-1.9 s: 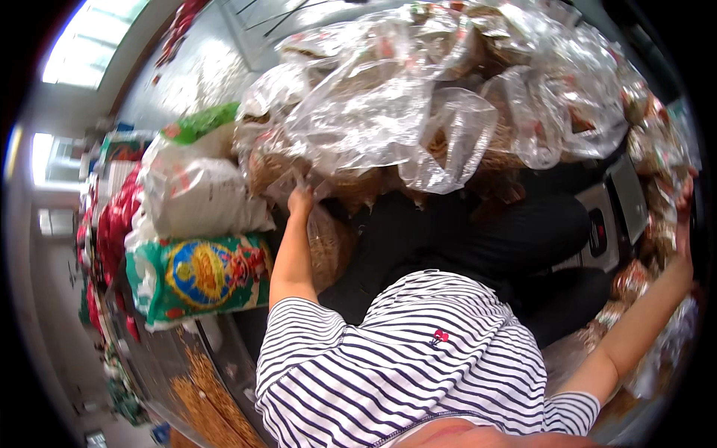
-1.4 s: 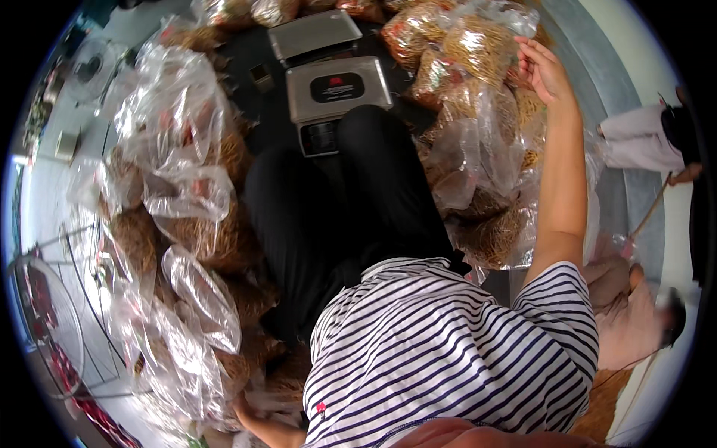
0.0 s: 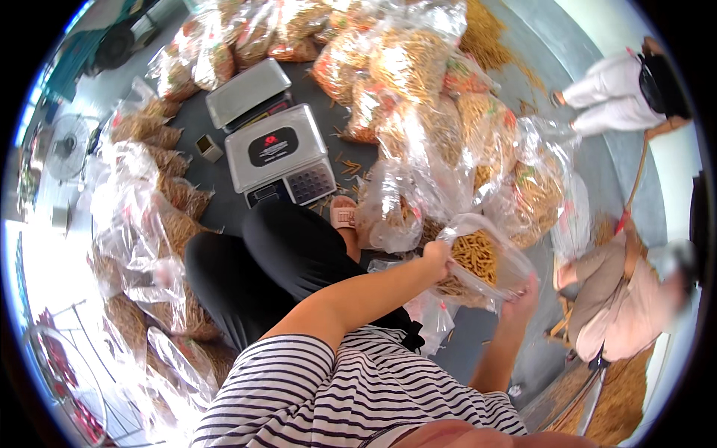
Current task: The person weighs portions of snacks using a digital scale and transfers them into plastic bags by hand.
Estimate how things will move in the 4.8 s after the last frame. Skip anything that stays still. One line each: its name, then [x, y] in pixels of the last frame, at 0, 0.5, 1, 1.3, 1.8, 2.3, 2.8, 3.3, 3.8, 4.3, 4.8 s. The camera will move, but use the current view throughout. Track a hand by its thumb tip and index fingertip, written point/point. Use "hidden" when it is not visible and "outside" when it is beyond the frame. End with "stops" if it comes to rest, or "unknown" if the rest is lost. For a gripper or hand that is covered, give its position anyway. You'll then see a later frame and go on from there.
clear plastic bag of snack sticks: [476, 262] [376, 131] [244, 117] [250, 122] [251, 125] [251, 125] [251, 125] [251, 125] [251, 125] [255, 124] [250, 129]
handful of snack sticks: hidden hidden hidden hidden hidden hidden hidden hidden hidden [338, 104] [243, 107]
left hand: [446, 239]/[452, 241] [264, 32]/[312, 41] [193, 113]/[218, 113] [214, 128]/[209, 138] [168, 129]/[168, 131] [161, 138]/[158, 138] [169, 137]/[168, 136] [174, 131]/[172, 128] [184, 133]/[183, 132] [208, 124]/[202, 130] [192, 119]/[189, 125]
right hand: [534, 273]/[529, 272] [627, 64]/[621, 90] [301, 67]/[294, 83] [294, 96]/[303, 106] [373, 89]/[372, 91] [420, 200]/[419, 201] [378, 228]/[380, 218] [381, 228]/[383, 205] [407, 223]/[407, 214] [337, 111]/[333, 81] [250, 107]/[240, 101]

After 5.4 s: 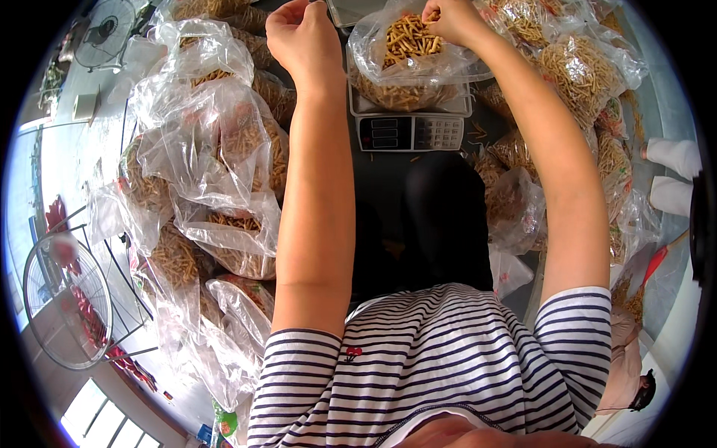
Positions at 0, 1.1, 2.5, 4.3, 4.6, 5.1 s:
clear plastic bag of snack sticks: [410, 56] [410, 56] outside hidden hidden hidden
left hand: [314, 3]/[305, 1] [356, 17]/[343, 17] outside [306, 298]/[304, 275] [481, 217]/[481, 196] [424, 171]/[417, 155]
right hand: [430, 25]/[429, 20] [532, 211]/[527, 207] outside [596, 253]/[596, 251] [644, 229]/[664, 230] [620, 241]/[625, 234]

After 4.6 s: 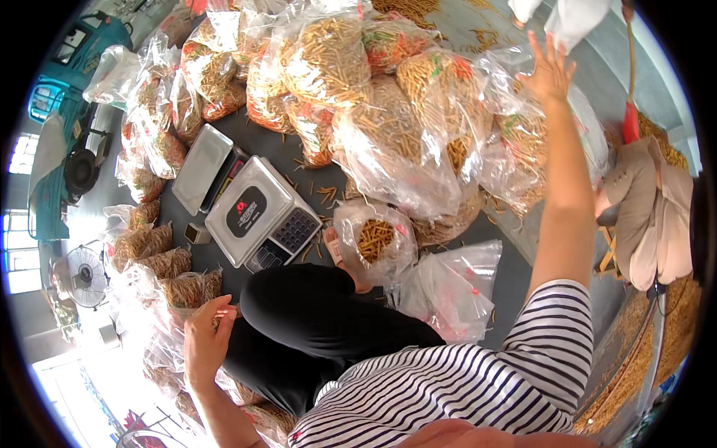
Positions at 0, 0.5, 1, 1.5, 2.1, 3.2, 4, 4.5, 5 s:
clear plastic bag of snack sticks: [527, 140] [525, 124] [550, 122] [194, 212] [194, 219] [208, 214] stops
left hand: [229, 313]/[225, 299] [222, 299]/[219, 291] [211, 299]/[210, 289] [192, 268]/[183, 239] [175, 218]/[181, 211] [171, 306]/[172, 304] [176, 294]/[179, 292] [190, 294]/[190, 295] [172, 306]/[175, 304]
right hand: [531, 74]/[544, 42] [538, 115]/[536, 102] [599, 62]/[600, 65] [206, 73]/[220, 59] [186, 213]/[190, 198] [411, 212]/[403, 211] [393, 224]/[391, 221] [214, 202]/[211, 201] [224, 200]/[220, 194]

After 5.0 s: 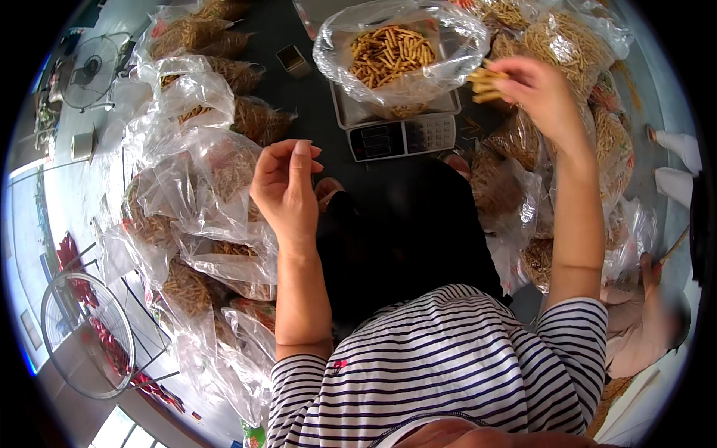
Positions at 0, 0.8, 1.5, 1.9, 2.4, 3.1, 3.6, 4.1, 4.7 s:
clear plastic bag of snack sticks: [394, 58] [394, 58] [394, 58] [394, 58] [394, 58] [392, 58] [310, 231] outside outside
pinch of snack sticks: hidden hidden hidden [406, 48] [545, 223] hidden hidden hidden hidden
left hand: [302, 145]/[306, 144] [307, 96]/[290, 94] [323, 64]/[296, 75] [279, 117]/[271, 116] [301, 133]/[298, 130] [340, 54]/[336, 67] [145, 189]/[134, 183] unknown
right hand: [500, 87]/[493, 73] [552, 185]/[549, 182] [397, 57]/[400, 55] [420, 55]/[414, 46] [546, 226]/[544, 221] [455, 49]/[456, 46] unknown

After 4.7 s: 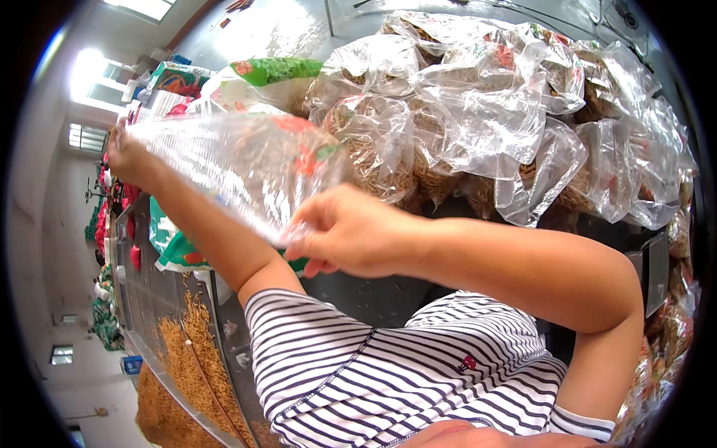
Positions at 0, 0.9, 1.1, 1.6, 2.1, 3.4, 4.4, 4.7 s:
clear plastic bag of snack sticks: [263, 168] [349, 157] [450, 223] hidden hidden hidden hidden hidden
clear plastic bag of snack sticks: [457, 420] [457, 420] [457, 420] [457, 420] [452, 427] [646, 309] stops
left hand: [120, 130]/[117, 129] [322, 119]/[307, 114] [485, 120]/[491, 90] [557, 403]/[562, 410] [587, 362]/[590, 366] [653, 316]/[650, 306] [660, 246]/[660, 238] [658, 252]/[657, 244]
right hand: [292, 243]/[293, 247] [596, 287]/[593, 268] [610, 440]/[620, 428] outside outside [647, 322]/[654, 318] [594, 409]/[594, 409] [586, 416]/[587, 414]

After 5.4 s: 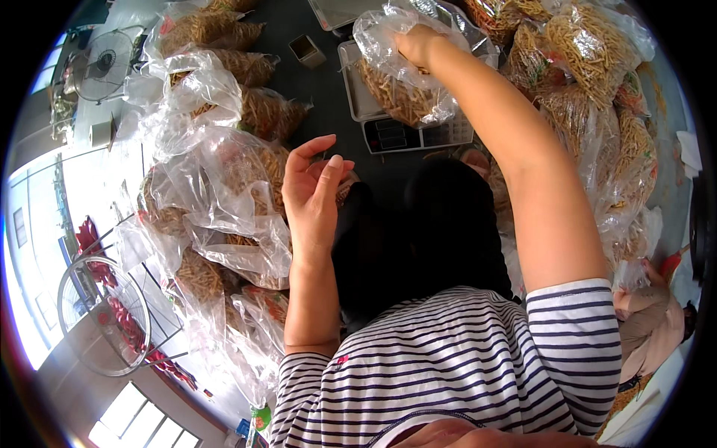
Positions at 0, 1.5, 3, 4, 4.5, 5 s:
clear plastic bag of snack sticks: [406, 76] [406, 76] [406, 76] [412, 64] [234, 315] outside
left hand: [335, 157]/[334, 141] [331, 191]/[336, 181] [351, 163]/[353, 158] [347, 34]/[348, 40] [95, 251]/[90, 232] outside
right hand: [397, 46]/[407, 39] [575, 199]/[572, 195] [558, 236]/[558, 233] [492, 47]/[491, 42] unknown

